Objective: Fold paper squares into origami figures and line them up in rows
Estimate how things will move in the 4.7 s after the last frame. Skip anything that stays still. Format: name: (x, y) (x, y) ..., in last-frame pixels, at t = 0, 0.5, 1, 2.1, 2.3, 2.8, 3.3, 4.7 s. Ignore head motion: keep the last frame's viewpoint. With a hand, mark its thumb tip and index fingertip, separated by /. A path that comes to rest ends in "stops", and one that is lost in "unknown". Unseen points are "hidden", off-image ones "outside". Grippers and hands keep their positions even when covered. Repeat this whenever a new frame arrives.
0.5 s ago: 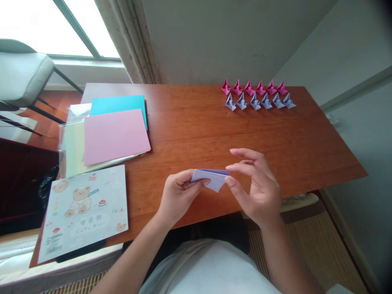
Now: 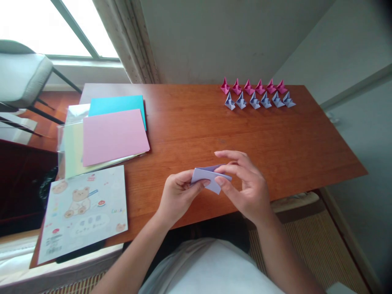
left hand: (210, 183)/(211, 180) (211, 183)/(212, 182) (209, 181)/(210, 179) (207, 173)/(209, 172) (208, 175)/(212, 175) (211, 178)/(211, 178) (207, 174)/(205, 178) (201, 175)/(202, 180)
right hand: (218, 178)/(215, 175) (218, 175)/(214, 176) (218, 172)/(215, 176) (216, 168)/(215, 172) (215, 170)/(213, 172) (218, 168)/(217, 171) (216, 174)/(215, 174) (215, 169)/(214, 176)

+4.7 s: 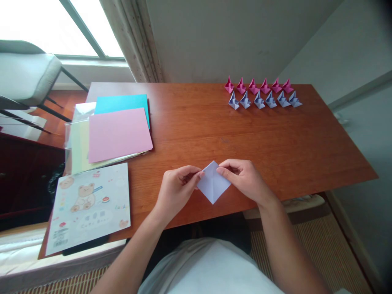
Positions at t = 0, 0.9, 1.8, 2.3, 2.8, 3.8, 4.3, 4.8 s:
lavender origami paper being folded: (213, 182) (210, 174) stops
left hand: (203, 175)/(204, 179) (203, 181)/(209, 170) (205, 180)/(210, 172) (206, 188)/(210, 175) (206, 189)/(211, 174) (209, 199)/(208, 180) (201, 182)/(209, 174) (199, 182)/(210, 176)
right hand: (217, 169)/(216, 175) (219, 171)/(205, 166) (222, 185)/(216, 179) (227, 181)/(217, 175) (223, 177)/(208, 166) (217, 173)/(203, 161) (219, 180)/(210, 167) (223, 182)/(216, 177)

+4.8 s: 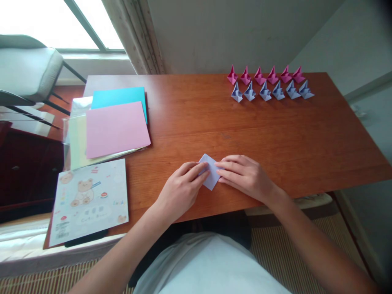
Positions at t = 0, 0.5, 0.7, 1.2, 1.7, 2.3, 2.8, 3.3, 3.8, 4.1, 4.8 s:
left hand: (198, 180)/(210, 173) (198, 180)/(211, 170) (198, 180)/(210, 171) (198, 186)/(210, 174) (209, 179)/(214, 172) (208, 179)/(214, 170) (207, 178)/(212, 174) (210, 174)/(212, 174) (197, 170)/(199, 164) (195, 169)/(197, 165) (202, 172)/(206, 157)
right hand: (223, 179)/(216, 174) (225, 176)/(219, 170) (224, 175)/(218, 171) (225, 174)/(217, 172) (224, 173)/(217, 171) (220, 176)/(209, 167) (227, 175)/(220, 173) (221, 172)/(217, 172) (219, 166)/(218, 171) (216, 165)/(220, 171) (214, 163)/(220, 169)

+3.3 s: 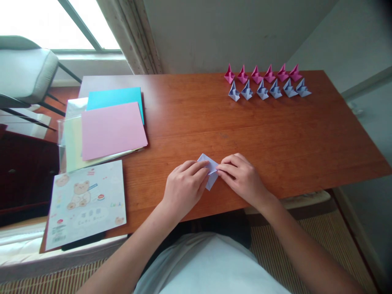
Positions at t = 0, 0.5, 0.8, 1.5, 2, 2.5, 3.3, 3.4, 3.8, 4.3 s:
left hand: (208, 174)/(210, 173) (195, 170)/(197, 164) (193, 169)/(195, 165) (200, 172)/(204, 157) (205, 180)/(205, 164) (205, 182)/(207, 165) (208, 184)/(210, 166) stops
right hand: (219, 172)/(215, 172) (217, 166)/(216, 170) (215, 164)/(218, 171) (213, 162)/(218, 169) (212, 162)/(219, 169) (212, 162)/(218, 169) (212, 162)/(218, 169) (212, 162)/(218, 169) (212, 162)/(216, 166) (214, 168)/(204, 157)

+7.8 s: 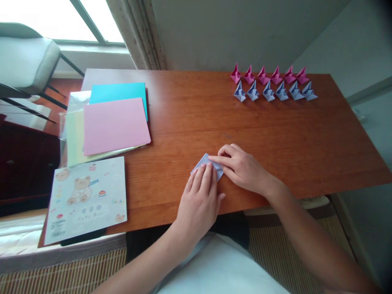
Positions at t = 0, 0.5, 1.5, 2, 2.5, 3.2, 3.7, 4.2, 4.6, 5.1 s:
left hand: (220, 193)/(216, 169) (211, 185)/(216, 169) (210, 186)/(216, 170) (214, 185)/(219, 171) (213, 186)/(219, 170) (197, 191)/(195, 174) (192, 192)/(186, 171) (223, 195)/(214, 169) (216, 194)/(210, 172) (215, 194)/(210, 171)

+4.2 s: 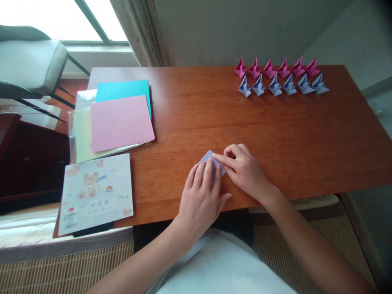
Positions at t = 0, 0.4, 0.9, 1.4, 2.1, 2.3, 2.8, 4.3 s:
lavender origami paper being folded: (212, 166) (212, 167) (212, 167) (213, 167) (213, 163) (209, 162) (211, 175) (210, 164)
left hand: (227, 192)/(218, 166) (220, 191)/(214, 169) (219, 191)/(214, 168) (214, 186)/(217, 170) (213, 177)/(214, 161) (207, 168)/(211, 160) (204, 166)/(207, 153) (202, 167)/(207, 156)
right hand: (221, 162)/(211, 156) (220, 163)/(211, 156) (228, 164)/(215, 157) (223, 167)/(227, 169) (222, 173)/(216, 164) (210, 186)/(204, 173) (229, 178)/(214, 175) (220, 165)/(216, 166)

